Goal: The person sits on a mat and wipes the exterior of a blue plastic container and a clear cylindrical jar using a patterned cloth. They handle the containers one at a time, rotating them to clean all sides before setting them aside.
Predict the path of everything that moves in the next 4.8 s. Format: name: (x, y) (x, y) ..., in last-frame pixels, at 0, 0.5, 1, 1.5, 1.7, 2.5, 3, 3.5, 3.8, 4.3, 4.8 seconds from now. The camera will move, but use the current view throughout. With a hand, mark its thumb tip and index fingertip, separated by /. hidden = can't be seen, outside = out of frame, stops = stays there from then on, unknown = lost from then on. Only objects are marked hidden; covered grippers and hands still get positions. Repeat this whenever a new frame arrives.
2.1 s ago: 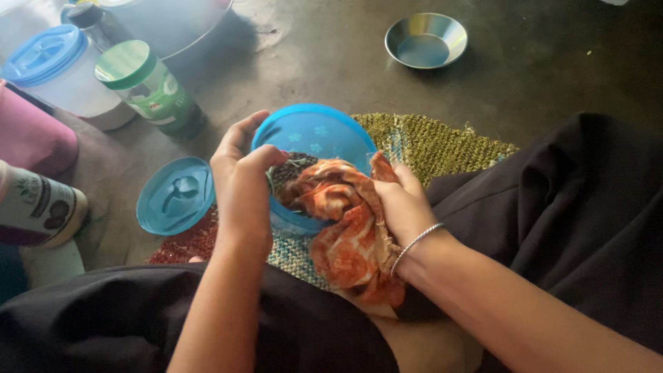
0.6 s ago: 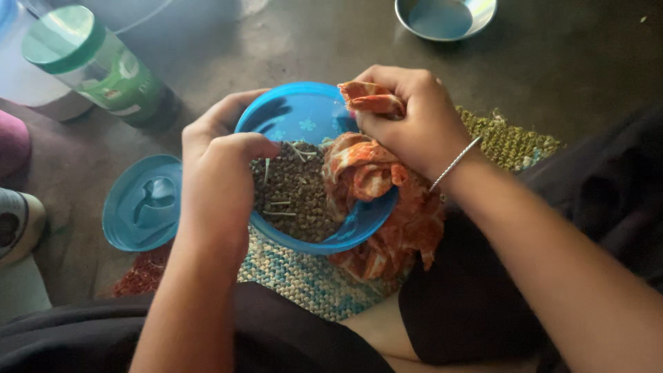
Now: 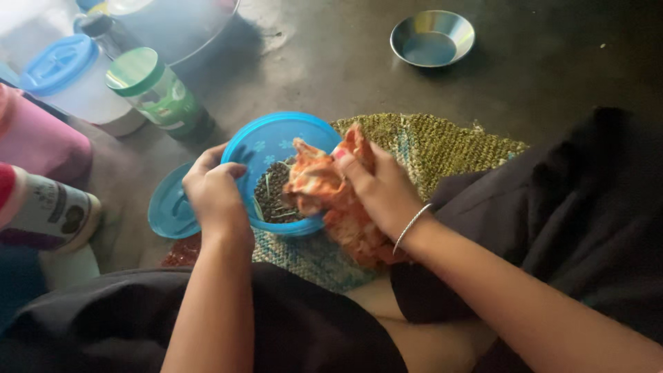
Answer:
blue floral plastic container: (278, 174) (279, 168) (270, 171) (270, 165) (266, 161) outside hidden hidden hidden hidden hidden
orange patterned cloth: (334, 197) (377, 186) (373, 189) (376, 197) (375, 194) (368, 112) (322, 127) (337, 132) outside (371, 35) (253, 8)
left hand: (238, 169)/(239, 145) (308, 157)/(291, 136) (335, 196)/(311, 182) (337, 181)/(314, 168) (334, 180)/(313, 173) outside unknown
right hand: (340, 151)/(337, 162) (386, 115)/(362, 138) (367, 179)/(404, 101) (348, 222)/(347, 152) (361, 215)/(348, 157) (416, 24)/(358, 20) (291, 84)/outside outside outside outside unknown

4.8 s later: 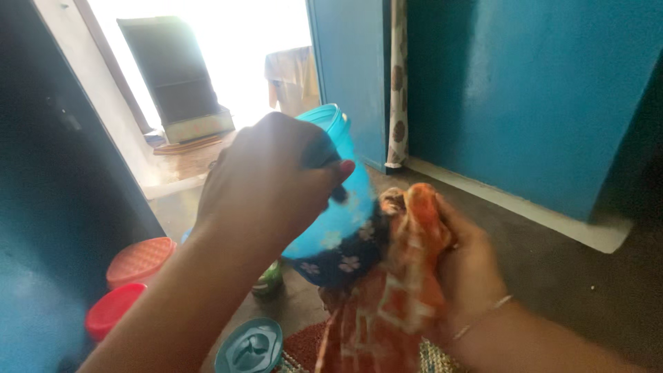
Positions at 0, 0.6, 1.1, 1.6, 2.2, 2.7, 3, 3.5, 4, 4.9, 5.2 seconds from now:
blue floral plastic container: (334, 212) (376, 227) (313, 174) (308, 192) (295, 207) (330, 147) (344, 239) (323, 232) (341, 242) (331, 243) (326, 175)
orange patterned cloth: (394, 285) (420, 250) (373, 297) (457, 305) (335, 231) (325, 251) (404, 246) (371, 197) (426, 247) (417, 256) (325, 292)
left hand: (350, 167)/(330, 193) (383, 183)/(362, 198) (351, 169)/(331, 177) (332, 164)/(315, 171) (326, 159)/(316, 168) (335, 175)/(325, 171) (353, 179)/(338, 206) (334, 174)/(323, 179) (365, 195)/(351, 197) (363, 193)/(347, 211) (323, 212)/(320, 213)
right hand: (439, 192)/(396, 196) (411, 187)/(376, 198) (394, 259)/(383, 276) (426, 291)/(433, 289) (355, 159)/(342, 111) (317, 218)/(354, 153) (368, 156)/(353, 151) (361, 218)/(359, 156) (382, 172)/(373, 171) (350, 178)/(357, 156) (340, 229)/(374, 173)

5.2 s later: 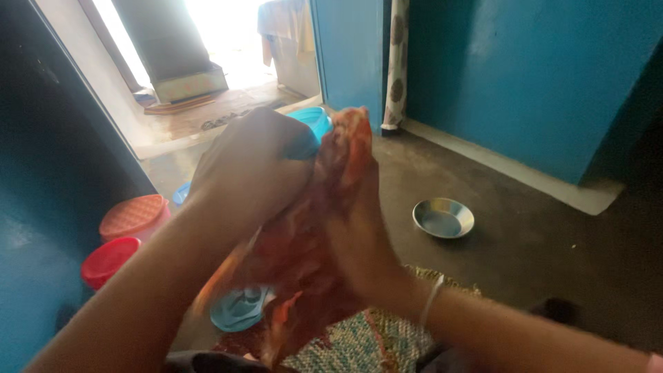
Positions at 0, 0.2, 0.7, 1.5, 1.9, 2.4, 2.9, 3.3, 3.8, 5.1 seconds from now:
blue floral plastic container: (309, 126) (306, 216) (365, 229) (365, 290) (370, 296) stops
light blue round lid: (238, 307) (238, 307) (238, 307) (238, 307) (238, 307) (249, 279) (252, 266) (255, 250) (328, 284) (376, 255)
orange patterned cloth: (306, 243) (365, 248) (453, 298) (456, 275) stops
left hand: (302, 162)/(300, 164) (320, 185)/(314, 194) (374, 219)/(365, 220) (388, 328)/(381, 313) (270, 289)/(258, 271) (283, 307)/(282, 296) (274, 269)/(270, 257) (219, 254)/(220, 241) (297, 286)/(295, 272) (343, 278)/(335, 278)
right hand: (318, 179)/(356, 120) (335, 184)/(337, 152) (418, 274)/(401, 254) (396, 243)/(384, 218) (354, 295)/(339, 249) (360, 295)/(339, 248) (361, 296)/(338, 251) (387, 251)/(384, 244) (469, 268)/(409, 268) (410, 267)/(408, 254)

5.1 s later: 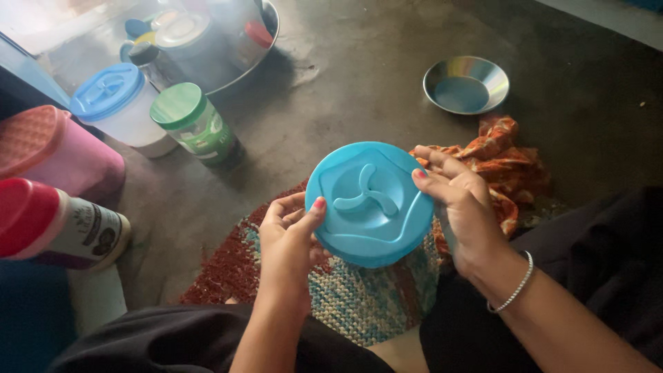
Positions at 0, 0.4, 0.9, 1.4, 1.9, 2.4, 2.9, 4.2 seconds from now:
blue floral plastic container: (373, 259) (373, 259) (359, 280) (362, 255) (391, 231) (397, 223) (400, 228) (353, 209)
light blue round lid: (369, 201) (360, 206) (308, 254) (342, 233) (418, 231) (416, 218) (427, 231) (358, 185)
left hand: (321, 200)/(311, 196) (320, 205)/(307, 201) (279, 201)/(297, 202) (293, 206)/(318, 222) (347, 190)/(357, 201) (348, 201)/(358, 193) (350, 199)/(358, 190) (280, 181)/(317, 151)
right hand: (419, 172)/(413, 151) (410, 170)/(407, 145) (318, 217)/(324, 145) (319, 279)/(321, 172) (382, 261)/(395, 155) (398, 232)/(411, 143) (397, 221)/(439, 141) (280, 231)/(290, 165)

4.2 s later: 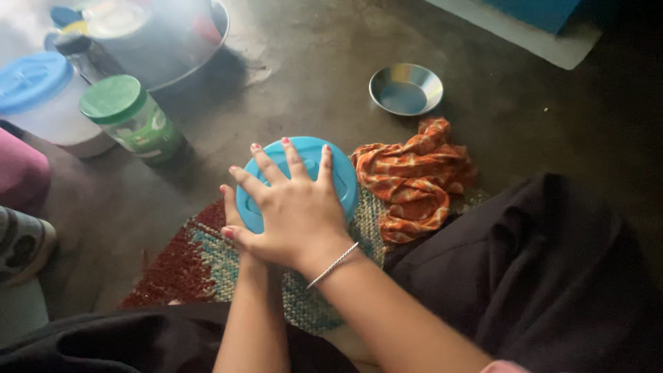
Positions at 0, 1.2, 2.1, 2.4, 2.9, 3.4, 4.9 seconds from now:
blue floral plastic container: (300, 212) (304, 247) (289, 253) (297, 240) (296, 254) (316, 243) (326, 237)
light blue round lid: (297, 186) (285, 199) (259, 208) (266, 200) (277, 180) (317, 197) (314, 183)
orange patterned cloth: (414, 181) (403, 175) (277, 210) (251, 189) (264, 230) (326, 282) (374, 221)
left hand: (224, 187)/(264, 156) (241, 199)/(246, 184) (234, 189)/(245, 175) (228, 194)/(237, 183) (206, 216)/(242, 176) (254, 194)/(289, 174) (280, 188)/(239, 178)
right hand: (224, 237)/(233, 169) (383, 180)/(387, 153) (292, 222)/(272, 166) (260, 185)/(260, 150) (274, 240)/(256, 211) (320, 290)/(301, 266) (382, 186)/(381, 175)

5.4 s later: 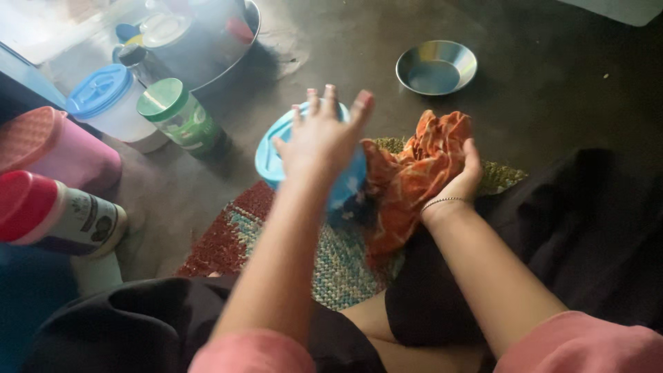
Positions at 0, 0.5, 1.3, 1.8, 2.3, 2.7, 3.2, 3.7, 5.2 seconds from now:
blue floral plastic container: (337, 197) (275, 194) (288, 184) (289, 184) (294, 177) (324, 172) (318, 188) (345, 163) (342, 198)
light blue round lid: (306, 150) (277, 150) (244, 162) (247, 162) (237, 168) (271, 173) (280, 186) hidden (290, 192)
orange patterned cloth: (414, 176) (299, 161) (315, 158) (334, 157) (401, 186) (437, 171) (357, 172) (318, 198) (409, 210)
left hand: (371, 98)/(328, 84) (270, 102)/(283, 100) (242, 123)/(247, 128) (253, 140)/(233, 142) (250, 139)/(227, 145) (294, 150)/(242, 133) (281, 160)/(268, 161) (264, 141)/(273, 156) (292, 180)/(304, 170)
right hand: (471, 142)/(435, 123) (287, 202)/(286, 152) (273, 116)/(293, 126) (307, 111)/(334, 116) (403, 147)/(393, 159) (475, 129)/(442, 122) (361, 167)/(366, 121) (294, 177)/(282, 155) (417, 166)/(398, 166)

